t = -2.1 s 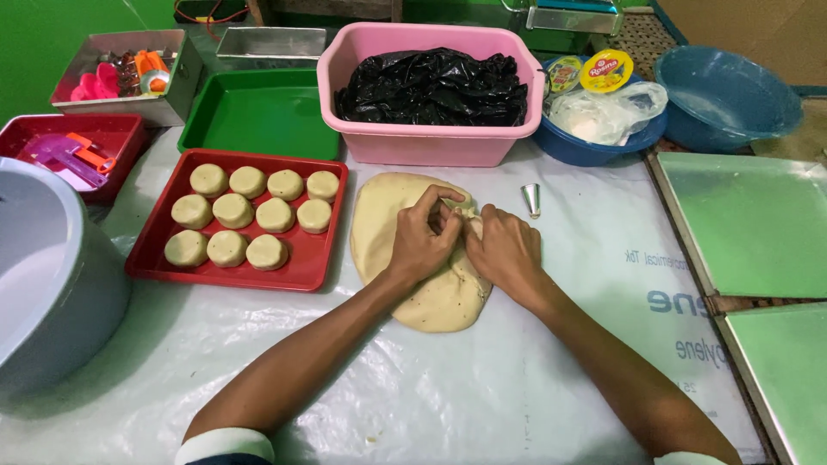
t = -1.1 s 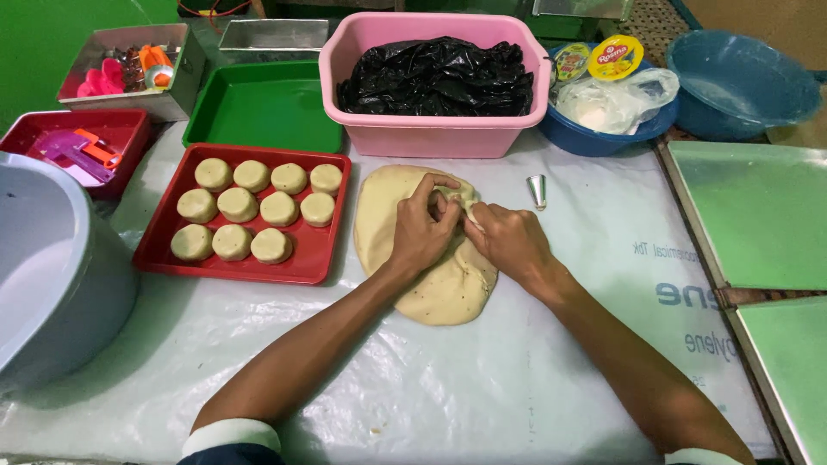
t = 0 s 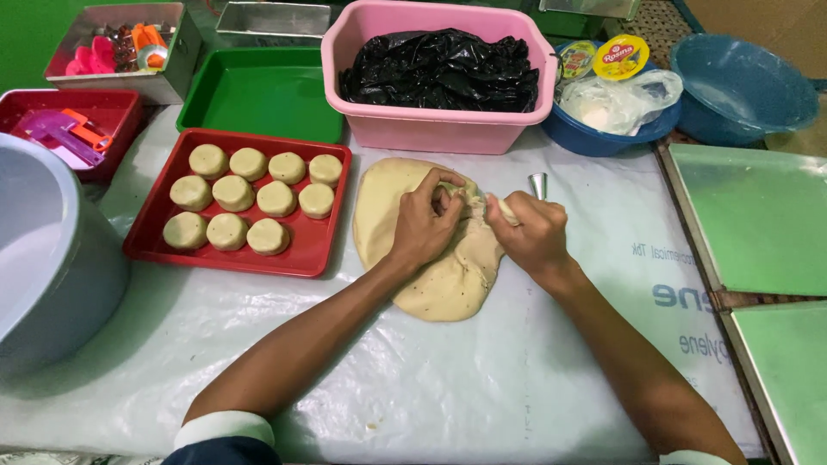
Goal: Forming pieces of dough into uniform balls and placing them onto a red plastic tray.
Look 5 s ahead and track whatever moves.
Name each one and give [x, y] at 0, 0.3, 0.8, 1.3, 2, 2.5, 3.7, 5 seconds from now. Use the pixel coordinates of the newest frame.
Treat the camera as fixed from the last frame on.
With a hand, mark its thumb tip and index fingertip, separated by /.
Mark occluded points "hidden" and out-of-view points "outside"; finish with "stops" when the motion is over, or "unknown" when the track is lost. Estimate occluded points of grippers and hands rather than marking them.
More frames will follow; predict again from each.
small piece of pale dough: [508, 212] [529, 196] [452, 203] [437, 204] [438, 207] [439, 209] [446, 201] hidden
left hand: [459, 197]/[461, 187] [461, 198]/[462, 191] [462, 175]/[479, 185] [462, 181]/[469, 175] [458, 174]/[466, 191] [460, 178]/[465, 194] [476, 206]/[475, 191] [459, 177]/[454, 223]
right hand: [486, 195]/[507, 221] [516, 171]/[529, 212] [453, 219]/[448, 202] [487, 218]/[495, 204] [456, 242]/[495, 256] [464, 236]/[497, 251] [460, 225]/[455, 211] [475, 240]/[501, 253]

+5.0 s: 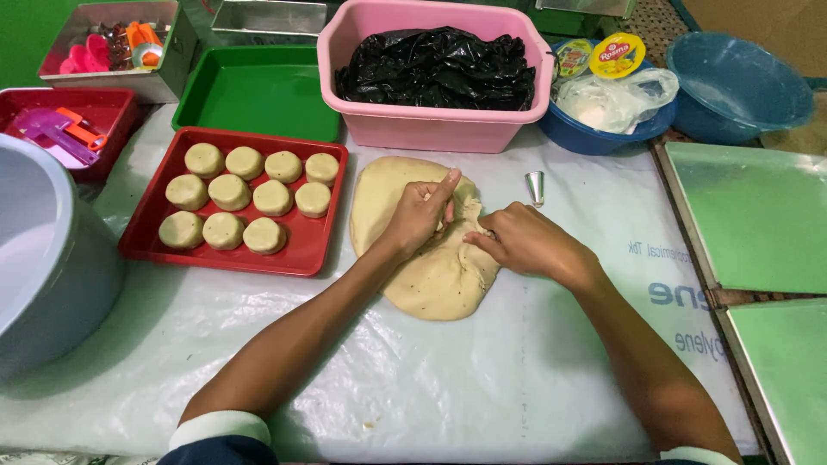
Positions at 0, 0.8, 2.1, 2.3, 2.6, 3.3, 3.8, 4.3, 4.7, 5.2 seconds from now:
small piece of pale dough: hidden hidden [447, 205] [445, 210] [441, 209] [486, 210] [524, 211] [462, 206] [454, 202] [452, 191]
left hand: [457, 174]/[452, 220] [462, 178]/[458, 213] [465, 198]/[479, 190] [458, 200]/[473, 196] [456, 185]/[441, 224] [428, 160]/[481, 171] [437, 156]/[474, 165] [446, 164]/[487, 169] [483, 180]/[491, 207] [443, 155]/[493, 176]
right hand: [473, 237]/[500, 250] [492, 212]/[507, 230] [488, 203]/[466, 171] [489, 194]/[469, 171] [481, 194]/[466, 181] [453, 219]/[451, 175] [496, 179]/[507, 210] [462, 225]/[451, 194] [449, 212]/[454, 159] [451, 221]/[462, 211]

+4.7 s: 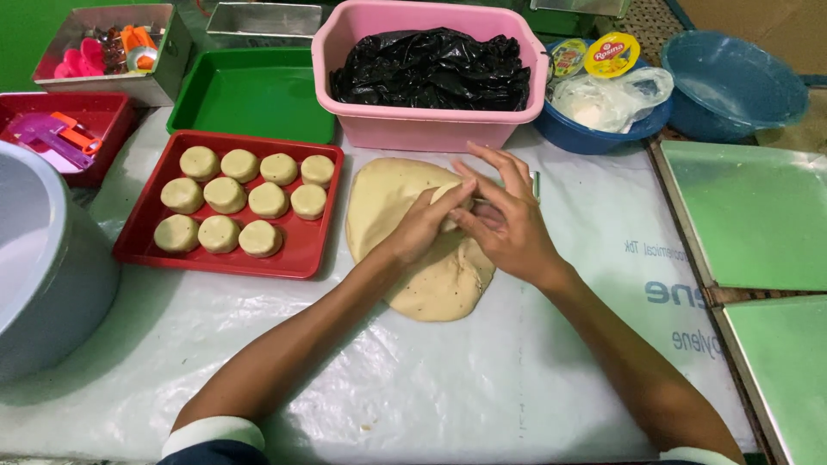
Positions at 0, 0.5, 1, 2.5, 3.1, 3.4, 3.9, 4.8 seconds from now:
small piece of pale dough: [450, 204] [448, 193] [442, 196] [418, 182] [428, 204] [433, 216] [444, 238] [431, 242]
left hand: [479, 181]/[488, 208] [438, 156]/[489, 177] [477, 190]/[459, 197] [440, 162]/[444, 169] [421, 123]/[481, 157] [384, 145]/[452, 145] [390, 174]/[427, 128] [411, 199]/[393, 130]
right hand: [445, 214]/[450, 160] [447, 223]/[458, 213] [456, 227]/[469, 231] [457, 237]/[474, 207] [446, 167]/[441, 151] [426, 207]/[417, 193] [463, 211]/[460, 154] [432, 247]/[424, 173]

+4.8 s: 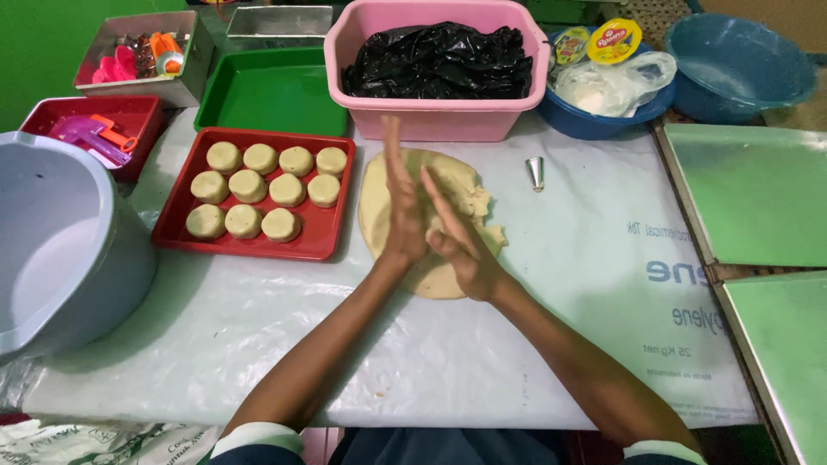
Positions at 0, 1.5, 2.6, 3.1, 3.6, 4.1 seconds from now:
small piece of pale dough: [433, 229] hidden hidden [494, 229] [502, 230] [510, 231]
left hand: [412, 187]/[396, 122] [461, 204]/[424, 135] [494, 243]/[475, 145] [502, 254]/[475, 168] [436, 194]/[419, 127] [522, 259]/[504, 190]
right hand: [433, 233]/[427, 164] [485, 188]/[449, 148] [506, 180]/[473, 149] [533, 176]/[515, 119] [463, 212]/[445, 175] [573, 157]/[524, 127]

